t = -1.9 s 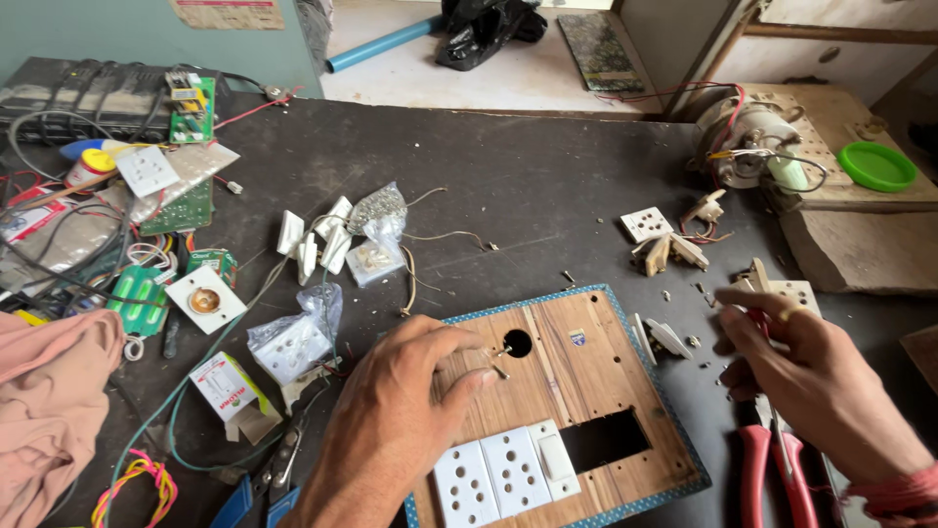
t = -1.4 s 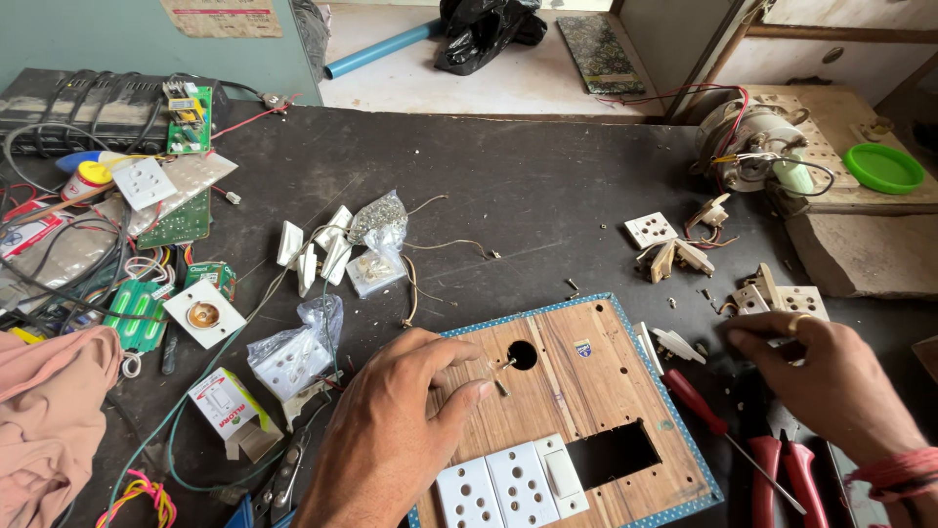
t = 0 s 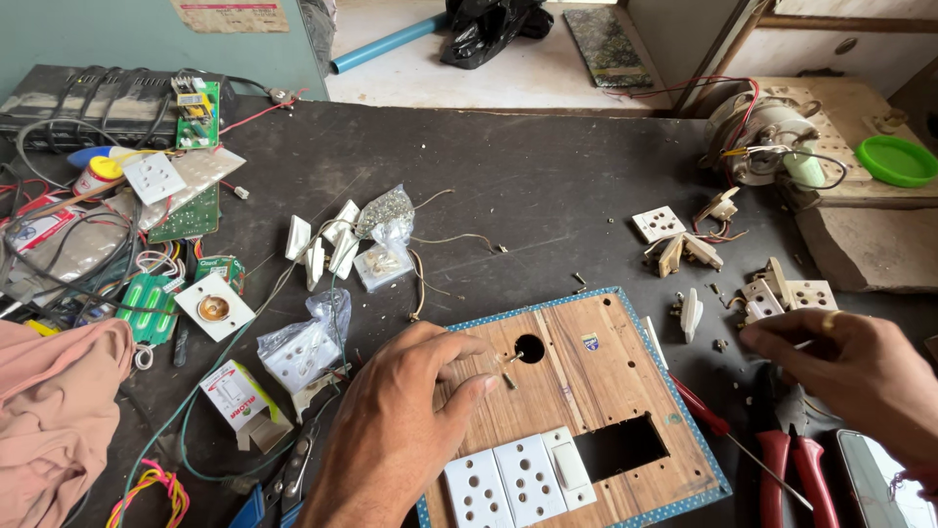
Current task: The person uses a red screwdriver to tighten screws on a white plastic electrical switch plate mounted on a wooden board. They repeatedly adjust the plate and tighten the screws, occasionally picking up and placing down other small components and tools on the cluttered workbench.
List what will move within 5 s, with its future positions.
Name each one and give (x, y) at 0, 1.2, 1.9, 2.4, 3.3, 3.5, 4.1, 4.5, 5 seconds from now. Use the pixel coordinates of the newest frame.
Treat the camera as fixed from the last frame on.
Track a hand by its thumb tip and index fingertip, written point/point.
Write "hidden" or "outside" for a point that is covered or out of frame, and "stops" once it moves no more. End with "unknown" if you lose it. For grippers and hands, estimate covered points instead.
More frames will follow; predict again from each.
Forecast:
white rocker switch: (567, 466) (583, 460) (597, 458) (597, 458) (671, 392) (734, 366) (712, 359) stops
narrow white two-pin socket: (768, 335) (768, 335) (752, 315) (608, 413) (585, 461) (588, 458) (581, 446) (576, 445) (597, 401)
left hand: (487, 385)/(469, 350) (493, 389)/(471, 349) (496, 388)/(475, 344) (500, 388)/(476, 349) (572, 499)/(559, 435) (575, 494)/(576, 458) (525, 411)/(528, 403) (480, 387)/(479, 377) (530, 379)/(533, 389)
right hand: (752, 339)/(759, 338) (609, 501)/(579, 422) (753, 344)/(777, 327) (630, 464)/(641, 432) (665, 443)/(666, 367) (720, 391)/(725, 337) (622, 450)/(618, 437) (620, 454)/(637, 457) (642, 439)/(614, 393)

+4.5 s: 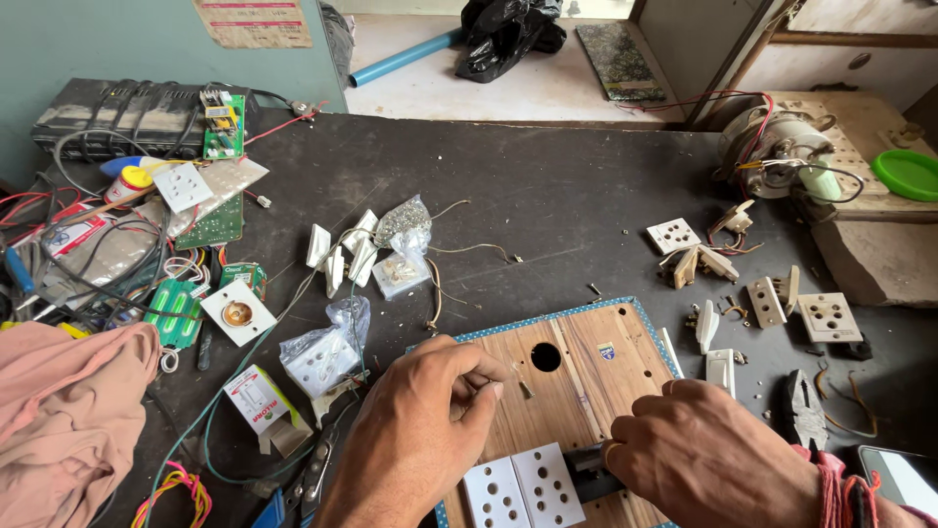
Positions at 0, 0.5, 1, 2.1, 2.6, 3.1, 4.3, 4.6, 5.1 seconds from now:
red-handled screwdriver: (723, 418) (718, 414) (715, 410) (582, 397) (580, 396) (589, 394) (551, 449) (775, 388) (746, 403)
narrow white two-pin socket: (591, 453) (613, 409) (567, 405) (517, 388) (518, 388) (517, 377) (495, 376) (529, 404) (592, 456)
left hand: (496, 392)/(495, 383) (547, 385)/(549, 395) (567, 422)/(562, 387) (500, 331)/(546, 377) (502, 332)/(547, 376) (484, 321)/(541, 378) (462, 307)/(508, 336) (542, 322)/(534, 359) (651, 399)/(567, 413)
right hand: (635, 463)/(652, 466) (659, 447)/(630, 401) (719, 426)/(714, 381) (626, 441)/(596, 393) (620, 448)/(597, 393) (633, 433)/(609, 419) (609, 459)/(615, 434) (739, 389)/(747, 376) (620, 476)/(633, 404)

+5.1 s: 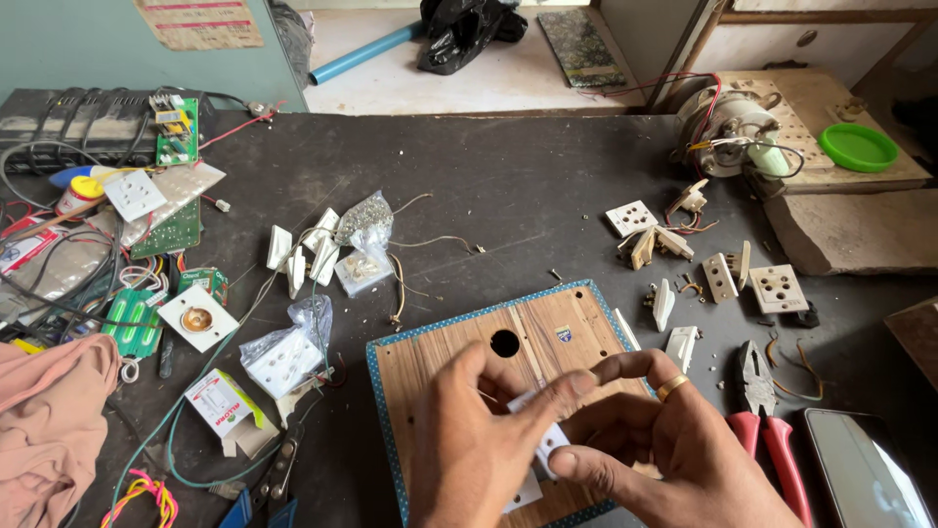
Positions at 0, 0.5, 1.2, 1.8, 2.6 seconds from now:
red-handled screwdriver: (696, 378) (663, 395) stops
narrow white two-pin socket: (545, 439) (563, 457) (545, 453) stops
left hand: (595, 379)/(519, 398) (507, 360)/(484, 372) (528, 521)/(486, 433) (532, 510)/(492, 426) (530, 503)/(491, 408)
right hand: (574, 457)/(588, 386) (570, 463)/(565, 432) (571, 452)/(564, 433) (573, 479)/(564, 440) (574, 478)/(564, 446)

